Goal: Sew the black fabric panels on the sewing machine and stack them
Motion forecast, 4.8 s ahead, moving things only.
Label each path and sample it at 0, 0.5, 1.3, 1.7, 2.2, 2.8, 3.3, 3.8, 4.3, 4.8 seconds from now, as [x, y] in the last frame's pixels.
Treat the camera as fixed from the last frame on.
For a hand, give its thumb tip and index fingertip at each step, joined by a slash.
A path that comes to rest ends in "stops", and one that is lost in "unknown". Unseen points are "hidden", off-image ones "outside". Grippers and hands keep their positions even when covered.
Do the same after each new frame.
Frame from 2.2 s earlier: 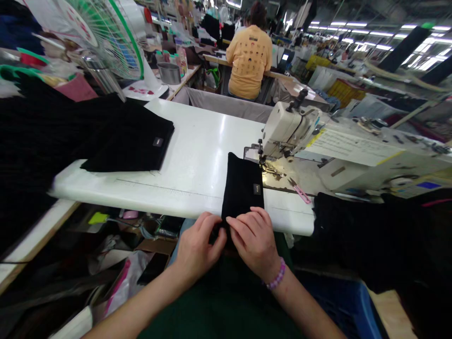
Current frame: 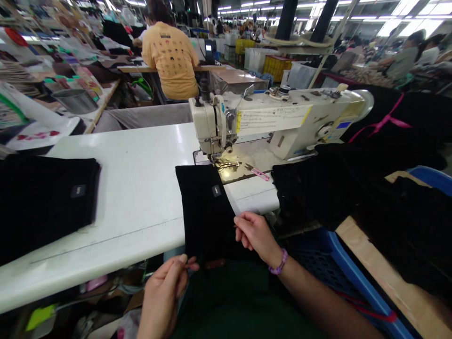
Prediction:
black fabric panel with label: [208, 213] [208, 211] [201, 189] [199, 166] [196, 149] [191, 131] [181, 122] [161, 138] [140, 190] [75, 214]
left hand: [186, 254]/[191, 272] [225, 233]/[228, 226] [222, 212]/[227, 199] [219, 198]/[222, 186] [213, 190]/[218, 186] [209, 176]/[213, 175] [207, 169]/[211, 167] [206, 177]/[196, 163] [165, 177]/[159, 174] [140, 173]/[136, 176]
right hand: [233, 217]/[236, 229] [231, 217]/[232, 231] [234, 225]/[229, 230] [229, 208]/[226, 211] [223, 189]/[221, 192] [217, 176]/[215, 175] [222, 190]/[216, 181] [222, 190]/[217, 186] [223, 191]/[218, 189] [222, 197]/[220, 193]

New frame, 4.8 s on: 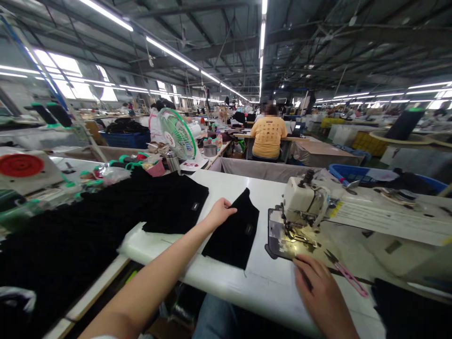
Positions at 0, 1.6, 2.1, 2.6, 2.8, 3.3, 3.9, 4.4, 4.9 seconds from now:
black fabric panel with label: [233, 233] hidden hidden [184, 200] stops
black fabric panel with label: hidden outside outside [404, 332] [323, 293] [339, 316] [342, 320] [330, 309] [346, 328]
right hand: [296, 270]/[292, 263] [315, 270]/[314, 268] outside outside/[448, 305] [364, 303]/[342, 291] [355, 271]/[357, 261] [349, 265]/[339, 255] [351, 272]/[350, 271] [347, 260]/[336, 257]

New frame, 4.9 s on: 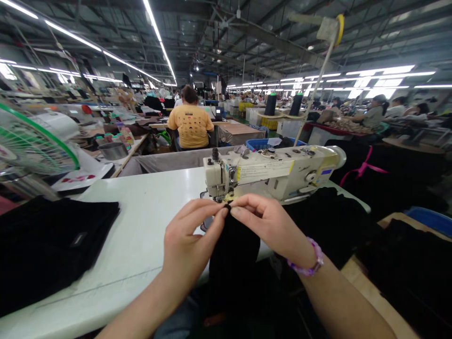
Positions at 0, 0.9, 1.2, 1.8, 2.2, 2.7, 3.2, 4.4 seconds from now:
black fabric panel with label: [234, 259] [211, 228] [213, 232] [234, 248] [202, 256] [212, 262] [210, 252] [209, 247]
left hand: [222, 209]/[226, 212] [171, 197]/[171, 194] [175, 200]/[173, 203] [226, 211]/[228, 217] [198, 189]/[197, 193] [219, 215]/[217, 218] [215, 207]/[214, 211] [214, 204]/[214, 210]
right hand: [229, 214]/[228, 214] [242, 206]/[244, 207] [245, 200]/[248, 200] [230, 217]/[231, 207] [224, 262]/[222, 273] [228, 246]/[230, 245] [217, 234]/[218, 222] [217, 229]/[218, 219]

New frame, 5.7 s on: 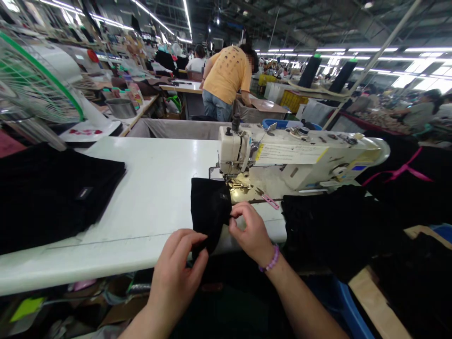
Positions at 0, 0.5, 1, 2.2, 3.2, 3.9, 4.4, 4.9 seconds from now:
black fabric panel with label: [210, 209] [213, 223] [206, 218] [213, 223] [216, 222] [215, 207] [212, 191] [209, 178]
left hand: [200, 245]/[207, 240] [186, 266]/[185, 257] [185, 266]/[179, 261] [184, 263]/[185, 297] [232, 252]/[236, 247] [231, 226]/[236, 214] [228, 207]/[232, 196] [228, 205]/[230, 206]
right hand: [234, 218]/[231, 219] [248, 251]/[239, 248] [200, 263]/[187, 262] [239, 244]/[238, 236] [241, 240]/[239, 252] [240, 245]/[234, 247] [236, 221]/[230, 222] [231, 203]/[227, 203]

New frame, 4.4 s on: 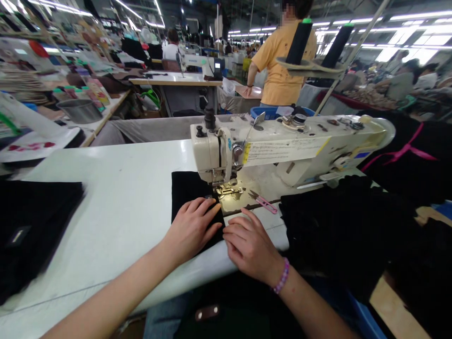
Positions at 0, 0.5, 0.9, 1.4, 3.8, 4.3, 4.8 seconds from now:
black fabric panel with label: [196, 207] [191, 191] [188, 179] [183, 176] hidden hidden hidden
black fabric panel with label: [339, 226] [339, 226] [339, 226] [339, 226] [327, 208] [322, 212] [330, 229]
left hand: [218, 223]/[221, 208] [216, 222]/[220, 221] [213, 205]/[215, 207] [210, 200]/[214, 197] unknown
right hand: [229, 241]/[221, 244] [221, 218]/[215, 218] [218, 205]/[215, 205] [223, 224]/[220, 213] [324, 231]/[326, 235] [354, 253]/[347, 242] outside

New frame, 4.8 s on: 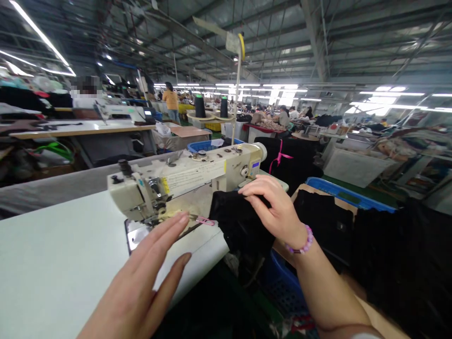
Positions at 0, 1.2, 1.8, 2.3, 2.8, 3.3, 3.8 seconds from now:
black fabric panel with label: [240, 221] [94, 294] [108, 274] [102, 306] outside outside [142, 337]
left hand: [182, 267]/[187, 221] outside outside/[57, 294] outside/[32, 317] outside/[42, 328] [141, 291]/[157, 271] [136, 290]/[142, 264]
right hand: [251, 196]/[244, 199] [187, 223]/[182, 233] [191, 224]/[181, 225] [178, 232]/[176, 232] [156, 288]/[137, 296] [159, 282]/[160, 269] [155, 270]/[157, 274]

